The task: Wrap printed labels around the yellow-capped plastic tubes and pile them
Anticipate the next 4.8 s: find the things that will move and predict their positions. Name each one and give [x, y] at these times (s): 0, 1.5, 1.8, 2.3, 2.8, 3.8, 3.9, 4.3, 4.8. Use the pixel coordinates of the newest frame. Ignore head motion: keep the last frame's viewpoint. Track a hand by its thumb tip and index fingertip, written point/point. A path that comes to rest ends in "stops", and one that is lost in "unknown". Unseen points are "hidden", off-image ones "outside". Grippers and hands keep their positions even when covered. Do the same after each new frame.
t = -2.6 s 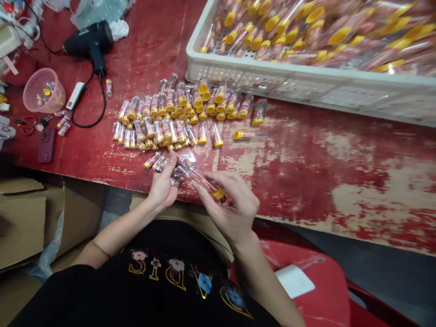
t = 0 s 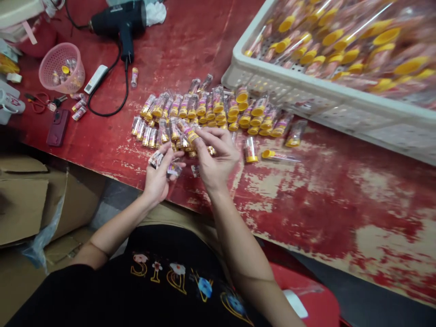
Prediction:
stack of printed labels: [163, 163] [176, 166] [182, 167] [195, 172] [197, 173] [201, 176] [203, 177] [207, 187] [209, 192]
yellow-capped clear tube: [251, 149] [251, 149] [262, 162] [244, 175] [248, 181] [245, 194] [242, 194] [242, 196] [243, 198]
left hand: [175, 149]/[173, 142] [198, 159]/[186, 164] [208, 164]/[195, 165] [216, 167]/[205, 168] [221, 166]/[206, 168] [231, 175]/[212, 174] [235, 182]/[216, 175] [246, 200]/[225, 166] [252, 210]/[227, 164]
right hand: [197, 137]/[195, 128] [232, 153]/[231, 153] [246, 163]/[245, 160] [233, 178]/[237, 166] [229, 176]/[234, 178] [248, 218]/[261, 195] [244, 220]/[260, 197] [247, 212]/[256, 200] [247, 209]/[263, 203]

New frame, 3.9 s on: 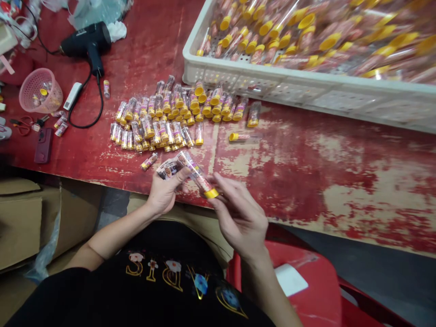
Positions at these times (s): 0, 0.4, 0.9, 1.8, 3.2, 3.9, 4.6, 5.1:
stack of printed labels: [169, 168] [172, 176] [172, 179] [153, 166] [167, 165] [169, 167] [179, 172] [180, 174]
yellow-capped clear tube: [243, 137] [243, 137] [243, 137] [243, 137] [216, 164] [217, 182] [205, 175] [202, 175]
left hand: [191, 167]/[182, 165] [199, 181]/[186, 156] [201, 187]/[186, 153] [163, 156]/[165, 155] [178, 152]/[171, 161] [184, 155]/[179, 161] [208, 175]/[199, 151] [208, 184]/[198, 150]
right hand: [210, 200]/[213, 177] [208, 192]/[209, 179] [207, 189]/[211, 180] [169, 161]/[173, 159] [213, 165]/[207, 168] [219, 193]/[242, 185] [213, 189]/[218, 177] [212, 187]/[216, 180]

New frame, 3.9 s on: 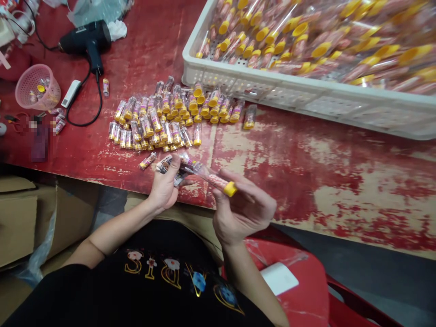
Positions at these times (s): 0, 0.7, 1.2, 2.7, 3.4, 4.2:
stack of printed labels: [168, 166] [178, 171] [179, 174] [162, 165] [159, 168] [149, 167]
yellow-capped clear tube: [215, 181] [204, 174] [201, 174] [182, 163] [183, 160] hidden
left hand: [183, 154]/[178, 161] [207, 175]/[198, 151] [207, 183]/[197, 150] [181, 162]/[176, 146] [171, 155]/[170, 146] [158, 154]/[161, 154]
right hand: [217, 193]/[240, 184] [211, 188]/[216, 176] [210, 186]/[215, 179] [192, 173]/[192, 168] [192, 166]/[191, 160] [179, 143]/[180, 135]

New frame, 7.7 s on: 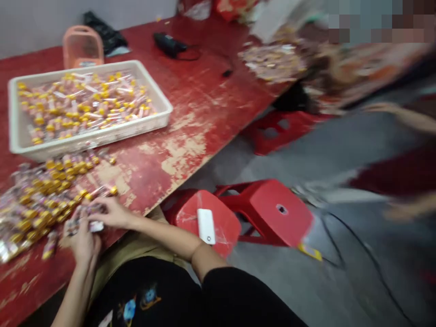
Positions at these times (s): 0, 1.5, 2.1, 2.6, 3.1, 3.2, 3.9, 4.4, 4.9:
stack of printed labels: hidden [84, 224] [86, 239] [84, 242] [83, 239] [76, 240] [65, 245] [72, 241] [67, 243]
yellow-capped clear tube: hidden [96, 213] [97, 223] [92, 227] [89, 224] [80, 212] [85, 193] stops
yellow-capped clear tube: hidden [110, 200] [110, 200] [110, 200] [110, 200] [110, 200] [110, 200] [114, 203] [102, 228]
right hand: [90, 214]/[90, 207] [115, 219]/[102, 209] [114, 221]/[106, 216] [109, 225]/[104, 221] [102, 219]/[101, 216] [91, 209]/[91, 206] [84, 238]/[89, 229] [115, 206]/[114, 202] [112, 232]/[104, 222]

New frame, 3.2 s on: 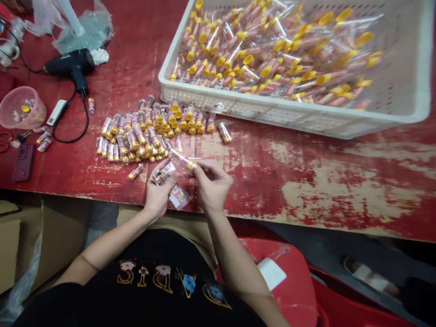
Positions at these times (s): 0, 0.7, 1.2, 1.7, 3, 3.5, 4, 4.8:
stack of printed labels: [163, 179] [152, 176] [158, 176] [156, 176] [169, 183] [170, 186] [164, 174] [168, 179]
yellow-capped clear tube: [183, 160] [197, 144] stops
yellow-capped clear tube: [202, 166] [202, 166] [205, 171] [198, 190] [193, 187] [193, 187] [193, 158] [190, 145]
yellow-capped clear tube: [190, 159] [190, 159] [190, 159] [190, 159] [190, 159] [190, 159] [190, 159] [194, 177]
left hand: [179, 175]/[171, 162] [166, 169]/[162, 167] [173, 170]/[164, 176] [169, 166]/[163, 177] [191, 186]/[187, 170] [195, 190]/[191, 169] [180, 170]/[176, 164] [179, 173]/[178, 170]
right hand: [192, 163]/[190, 160] [170, 182]/[172, 177] [204, 175]/[202, 170] [198, 198]/[200, 185] [205, 201]/[206, 184] [205, 196]/[205, 186] [201, 164]/[198, 157] [183, 179]/[186, 177]

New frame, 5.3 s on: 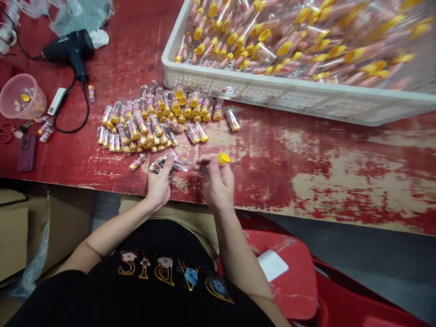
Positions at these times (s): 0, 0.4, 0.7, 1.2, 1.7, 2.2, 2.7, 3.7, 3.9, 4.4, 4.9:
stack of printed labels: [162, 164] [167, 168] [168, 171] [169, 170] [174, 172] [179, 183] [178, 184] [167, 173] stops
yellow-capped clear tube: [215, 160] [220, 172] [216, 175] [200, 177] [198, 176] [200, 181] [198, 180] [195, 178] [195, 178] [192, 175] [189, 175]
left hand: [177, 155]/[171, 162] [181, 159]/[175, 164] [184, 164]/[179, 165] [192, 170]/[181, 167] [197, 175]/[190, 174] [205, 195]/[199, 186] [205, 195]/[197, 187] [189, 171]/[188, 159] [187, 169]/[186, 163] [185, 166]/[183, 165] [191, 174]/[182, 158]
right hand: [209, 162]/[200, 163] [214, 175]/[226, 160] [215, 179]/[226, 166] [211, 194]/[214, 183] [208, 198]/[213, 184] [208, 192]/[211, 183] [207, 188]/[210, 184] [204, 187]/[205, 180] [204, 188]/[203, 179] [201, 187]/[201, 178] [197, 187]/[200, 181]

